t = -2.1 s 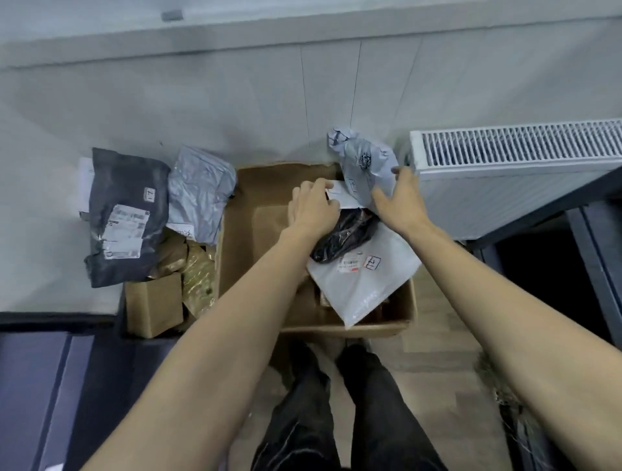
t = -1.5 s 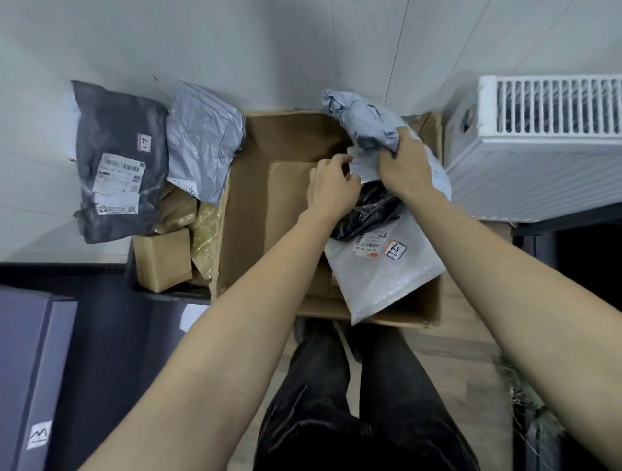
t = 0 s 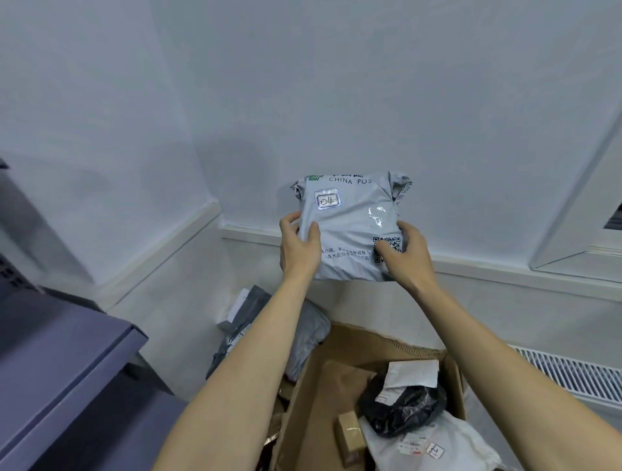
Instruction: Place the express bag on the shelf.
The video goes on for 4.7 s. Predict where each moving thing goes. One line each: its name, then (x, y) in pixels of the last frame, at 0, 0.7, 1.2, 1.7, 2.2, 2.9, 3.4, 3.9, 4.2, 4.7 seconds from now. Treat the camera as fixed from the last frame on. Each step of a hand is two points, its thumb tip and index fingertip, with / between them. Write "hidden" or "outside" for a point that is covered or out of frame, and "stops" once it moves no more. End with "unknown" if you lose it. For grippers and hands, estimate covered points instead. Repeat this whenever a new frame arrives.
light grey China Post express bag: (350, 225) (76, 341) hidden hidden hidden hidden hidden hidden hidden hidden
left hand: (314, 224)/(301, 216) outside unknown
right hand: (374, 243)/(388, 227) (137, 330)/(168, 263) unknown

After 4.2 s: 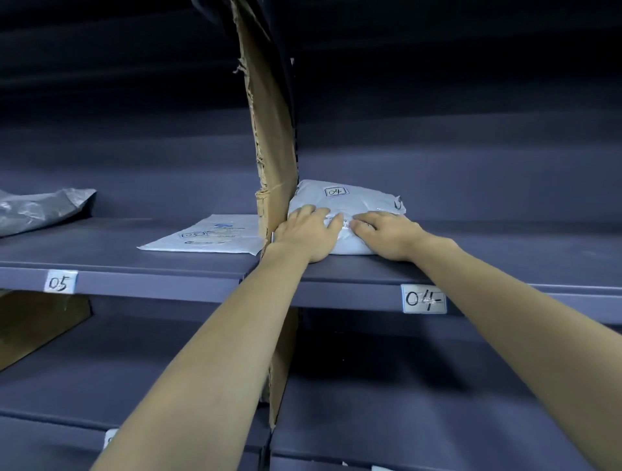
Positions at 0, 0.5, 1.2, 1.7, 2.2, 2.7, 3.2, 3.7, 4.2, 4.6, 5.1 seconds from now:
light grey China Post express bag: (342, 212) (346, 215) (385, 233) hidden hidden hidden hidden hidden hidden hidden hidden
left hand: (339, 215)/(327, 207) (342, 222)/(327, 211) outside unknown
right hand: (351, 221)/(350, 221) (364, 229)/(366, 219) outside unknown

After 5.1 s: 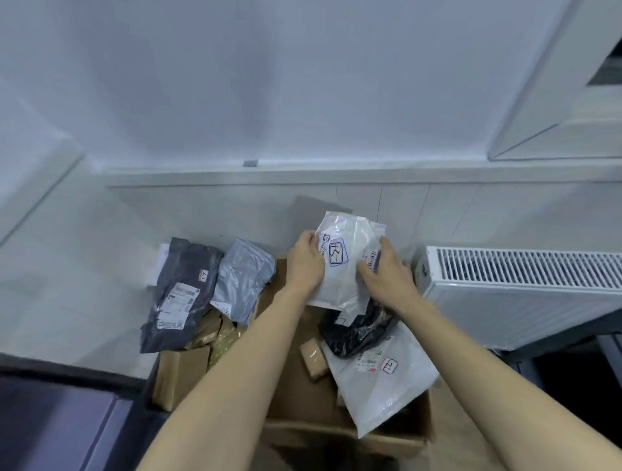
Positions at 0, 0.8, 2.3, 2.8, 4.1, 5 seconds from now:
small white express bag: (346, 260) (305, 199) (309, 191) (213, 173) hidden hidden
left hand: (314, 237)/(321, 246) (242, 164)/(260, 188) (271, 185)/(264, 162) (169, 185)/(129, 147) unknown
right hand: (357, 261)/(374, 240) (314, 192)/(349, 147) (318, 187)/(353, 137) (220, 177)/(245, 103) unknown

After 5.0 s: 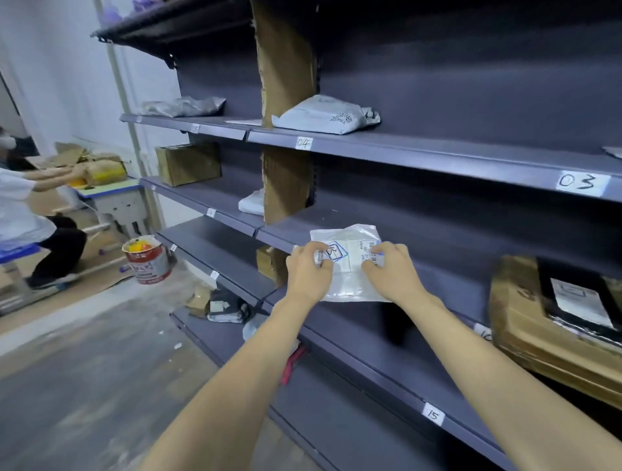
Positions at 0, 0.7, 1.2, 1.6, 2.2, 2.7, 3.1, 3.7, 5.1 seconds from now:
small white express bag: (349, 262) (207, 234) (186, 258) (184, 300) (188, 334) (195, 374) (167, 357) (132, 317) outside
left hand: (325, 261)/(329, 250) (228, 237)/(238, 230) (210, 256)/(221, 249) (214, 288)/(225, 279) (220, 316)/(226, 309) (225, 354)/(235, 350) (196, 340)/(204, 331) (155, 304)/(164, 296) outside
right hand: (367, 262)/(372, 249) (255, 244)/(270, 236) (236, 263)/(253, 254) (234, 307)/(251, 297) (233, 340)/(251, 329) (240, 378)/(258, 368) (211, 361)/(228, 348) (178, 322)/(194, 308) outside

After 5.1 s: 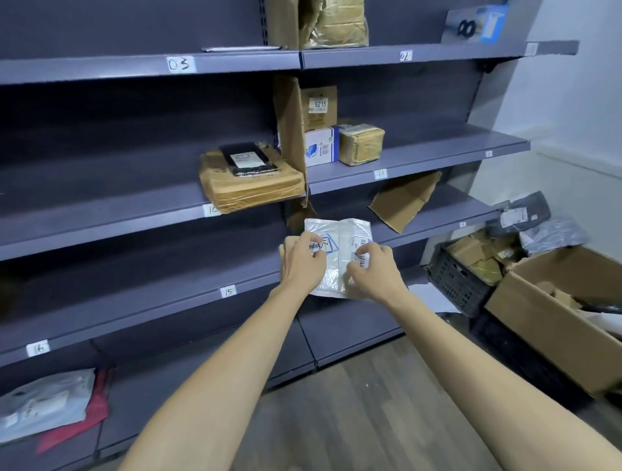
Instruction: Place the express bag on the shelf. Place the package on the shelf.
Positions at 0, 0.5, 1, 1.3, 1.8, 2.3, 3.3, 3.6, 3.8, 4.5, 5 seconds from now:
small white express bag: (338, 256) (413, 205) (476, 205) (477, 196) (425, 209) (399, 201) (416, 205) stops
black plastic package: (601, 308) (601, 308) (601, 308) (601, 308) (601, 308) (601, 308) (601, 308) (601, 308) (601, 308) outside outside
left hand: (314, 250)/(321, 239) (395, 196)/(400, 190) (462, 205)/(468, 200) (464, 198)/(463, 191) (426, 212)/(420, 208) (403, 206)/(391, 201) (542, 228)/(543, 229) (595, 260)/(597, 259) (616, 276)/(619, 277) outside outside
right hand: (353, 263)/(357, 252) (425, 210)/(428, 205) (487, 206)/(490, 206) (491, 196)/(490, 194) (435, 209)/(432, 207) (408, 206)/(404, 201) (558, 229)/(560, 231) (612, 263)/(616, 265) outside outside outside

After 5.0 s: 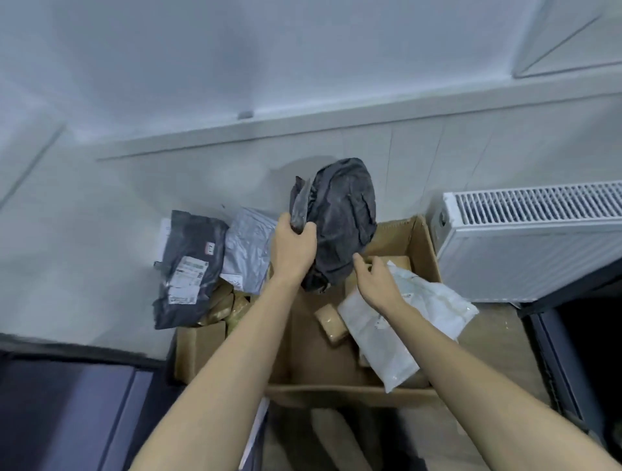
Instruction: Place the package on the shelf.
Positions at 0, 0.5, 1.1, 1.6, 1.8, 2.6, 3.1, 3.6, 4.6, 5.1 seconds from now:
black plastic package: (335, 221) (314, 144) (287, 199) (253, 147) (215, 149) outside hidden hidden outside outside
left hand: (308, 226)/(304, 231) (300, 207)/(284, 167) (183, 224)/(153, 209) (96, 206)/(49, 156) (17, 221)/outside unknown
right hand: (354, 253)/(364, 261) (238, 125)/(273, 151) (352, 192)/(350, 175) (305, 127)/(351, 56) (233, 152)/(314, 37) outside unknown

